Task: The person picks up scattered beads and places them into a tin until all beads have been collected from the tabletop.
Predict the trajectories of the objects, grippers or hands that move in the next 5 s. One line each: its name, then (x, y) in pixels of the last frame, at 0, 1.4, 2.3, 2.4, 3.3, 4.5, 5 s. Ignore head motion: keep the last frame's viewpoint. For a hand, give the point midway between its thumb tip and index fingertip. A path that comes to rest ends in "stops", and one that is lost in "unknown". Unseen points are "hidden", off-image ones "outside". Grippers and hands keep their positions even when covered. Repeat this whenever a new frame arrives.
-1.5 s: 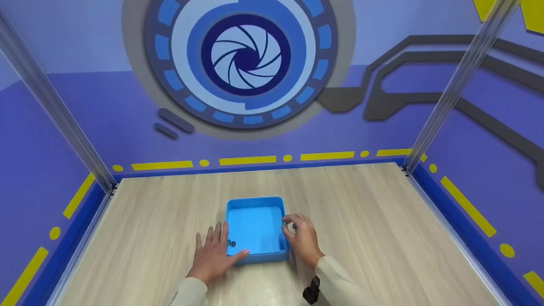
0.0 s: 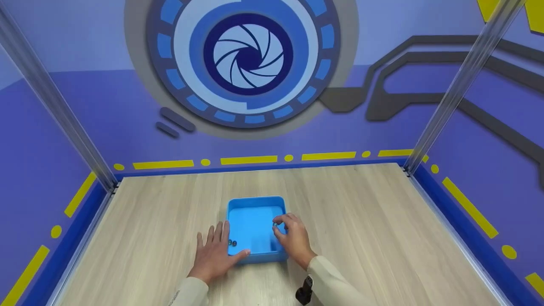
small greenish glass bead: (275, 225) (266, 225) (261, 226) (260, 226) (239, 248) stops
right hand: (276, 228) (268, 231) (264, 233) (264, 233) (264, 232) (271, 229) (274, 228)

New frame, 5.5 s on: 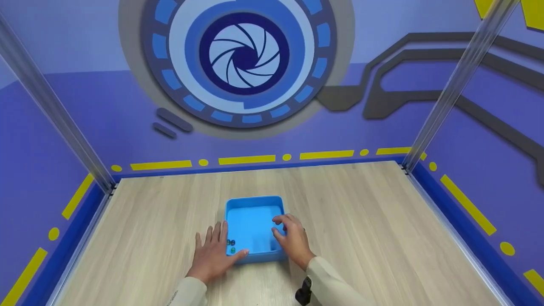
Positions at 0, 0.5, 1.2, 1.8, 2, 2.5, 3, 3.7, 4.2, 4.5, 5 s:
right hand: (275, 227) (278, 227) (283, 225) (286, 225) (287, 225) (289, 225) (294, 227) stops

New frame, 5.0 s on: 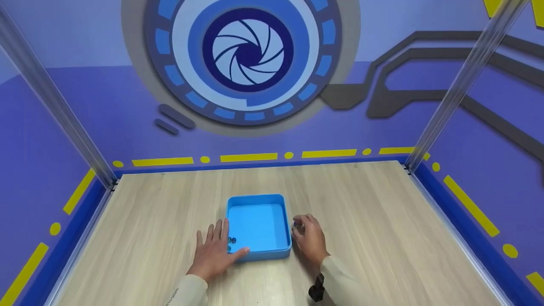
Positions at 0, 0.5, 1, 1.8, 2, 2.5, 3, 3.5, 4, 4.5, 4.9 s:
right hand: (296, 227) (297, 227) (302, 229) stops

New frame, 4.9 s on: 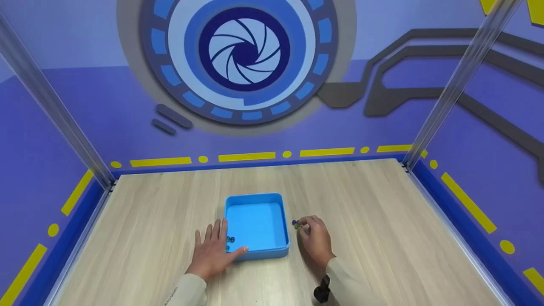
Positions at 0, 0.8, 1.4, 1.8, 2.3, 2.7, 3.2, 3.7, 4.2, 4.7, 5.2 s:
small dark glass bead: (299, 226) (296, 225) (293, 223) (291, 221) (288, 221) (283, 220) (279, 220) (274, 220) (270, 221) stops
right hand: (302, 229) (299, 226) (296, 225) (292, 224) (288, 223) (284, 223) (280, 223) (274, 223) (270, 223) stops

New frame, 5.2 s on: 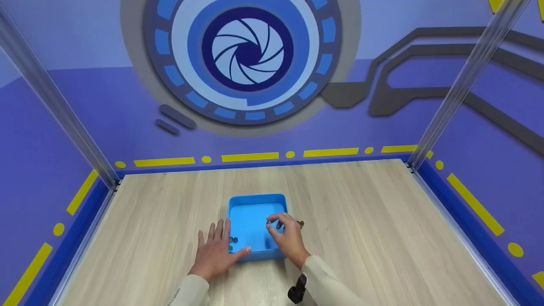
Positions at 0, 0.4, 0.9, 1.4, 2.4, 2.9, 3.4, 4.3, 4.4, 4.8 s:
small dark glass bead: (269, 222) (266, 222) (263, 222) (262, 220) (242, 247) (242, 247) (242, 247) hidden hidden hidden
right hand: (269, 225) (267, 225) (264, 224) (263, 223) (266, 221) (273, 219) (281, 217) (297, 216) stops

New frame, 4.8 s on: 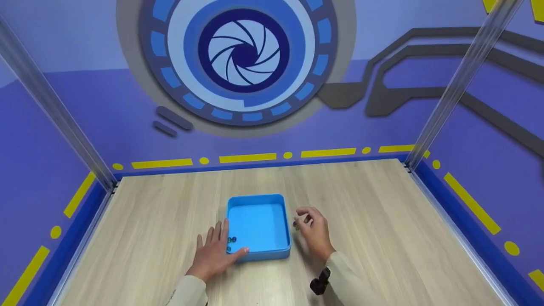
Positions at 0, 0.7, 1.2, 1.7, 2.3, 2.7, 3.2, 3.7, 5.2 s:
right hand: (299, 217) (303, 219) (305, 221) (304, 223) (305, 225) stops

